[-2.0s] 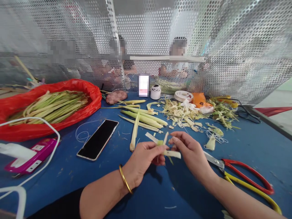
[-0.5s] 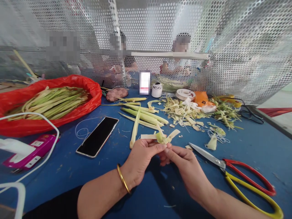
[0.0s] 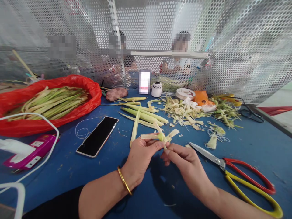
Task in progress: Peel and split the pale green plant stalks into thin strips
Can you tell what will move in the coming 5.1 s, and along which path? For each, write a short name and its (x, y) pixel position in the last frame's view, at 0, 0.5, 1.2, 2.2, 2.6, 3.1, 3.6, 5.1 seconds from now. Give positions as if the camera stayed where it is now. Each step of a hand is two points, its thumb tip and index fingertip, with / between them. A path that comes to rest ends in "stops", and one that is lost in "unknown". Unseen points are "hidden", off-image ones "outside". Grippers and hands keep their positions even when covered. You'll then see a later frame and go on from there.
left hand: (170, 142)/(167, 139) (164, 138)/(170, 140) (163, 143)/(161, 138) (172, 148)/(166, 143) (170, 147)/(166, 144) (163, 148)/(164, 144) (163, 145)/(165, 145) (165, 147)/(165, 144)
right hand: (163, 149)/(165, 164) (163, 146)/(163, 156) (164, 147)/(165, 156) (169, 151)/(172, 158) (171, 152)/(174, 159) (171, 150)/(173, 158) (165, 147)/(165, 150) (166, 151)/(167, 154)

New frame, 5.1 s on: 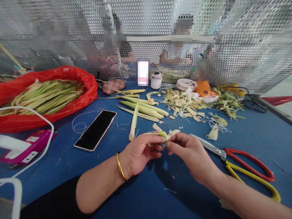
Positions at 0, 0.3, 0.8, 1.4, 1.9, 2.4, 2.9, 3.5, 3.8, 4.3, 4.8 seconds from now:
small knotted pale green leaf strips: (165, 136) (164, 137) (164, 138) (163, 139) (163, 139) (163, 136) (163, 135) (163, 138) stops
left hand: (165, 139)/(165, 137) (174, 144)/(166, 138) (167, 139)/(162, 135) (162, 142)/(163, 137) (160, 140)/(163, 134) (172, 140)/(165, 132) (169, 139)/(163, 130) (171, 145)/(172, 139) (169, 146)/(167, 140) stops
right hand: (166, 144)/(167, 146) (166, 147)/(168, 151) (168, 149)/(167, 150) (165, 147)/(169, 151) (165, 149)/(168, 154) (164, 144)/(170, 154) (163, 144)/(168, 154) (171, 139)/(166, 138) (172, 140)/(164, 142) (171, 139)/(168, 142) (171, 140)/(167, 141)

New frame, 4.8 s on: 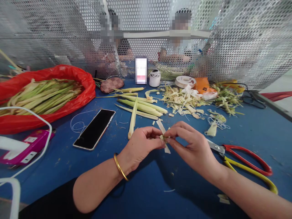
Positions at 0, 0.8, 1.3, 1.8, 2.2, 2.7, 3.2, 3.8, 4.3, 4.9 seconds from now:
left hand: (168, 142)/(167, 138) (164, 138)/(166, 139) (161, 139)/(164, 136) (162, 135)/(163, 134) (161, 135)/(164, 136) stops
right hand: (169, 137)/(165, 138) (166, 142)/(166, 143) (170, 140)/(166, 141) (167, 138)/(167, 136) (167, 138)/(164, 138) (164, 139)/(164, 141) (165, 136)/(165, 140) (167, 134)/(167, 139) stops

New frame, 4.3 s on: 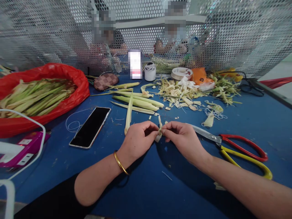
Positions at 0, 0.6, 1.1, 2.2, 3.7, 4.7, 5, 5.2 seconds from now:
left hand: (158, 132)/(160, 132) (156, 132)/(158, 132) (157, 131)/(157, 131) (158, 130)/(159, 130) (156, 133)/(155, 137) (153, 133)/(156, 134) (156, 133)/(158, 132) (154, 132)/(157, 132)

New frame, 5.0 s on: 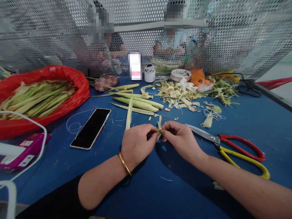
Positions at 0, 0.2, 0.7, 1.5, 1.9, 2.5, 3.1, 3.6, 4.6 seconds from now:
small knotted pale green leaf strips: (159, 130) (158, 129) (159, 131) (158, 130) (158, 130) (157, 124) (157, 122) (157, 124) (158, 126)
left hand: (156, 133)/(158, 133) (154, 133)/(157, 133) (155, 135)/(159, 137) (155, 132)/(158, 134) (157, 133)/(158, 135) (161, 126)/(163, 130) (159, 125)/(162, 126) (157, 127)/(161, 129) (160, 127)/(161, 133)
right hand: (161, 130)/(162, 135) (160, 130)/(162, 134) (161, 130)/(162, 136) (160, 132)/(162, 135) (159, 130)/(160, 133) (164, 130)/(158, 131) (157, 130)/(159, 140) (156, 130)/(158, 137) (158, 132)/(159, 133)

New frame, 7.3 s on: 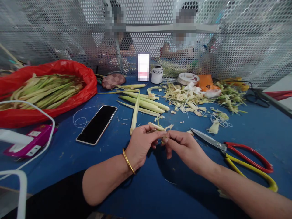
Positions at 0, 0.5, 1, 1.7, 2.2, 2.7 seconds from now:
left hand: (167, 132)/(162, 134) (159, 125)/(163, 129) (171, 129)/(169, 132) (171, 129)/(167, 132) (170, 126)/(168, 132) (167, 127)/(165, 130)
right hand: (163, 137)/(168, 152) (166, 132)/(170, 146) (163, 135)/(168, 152) (172, 125)/(173, 132) stops

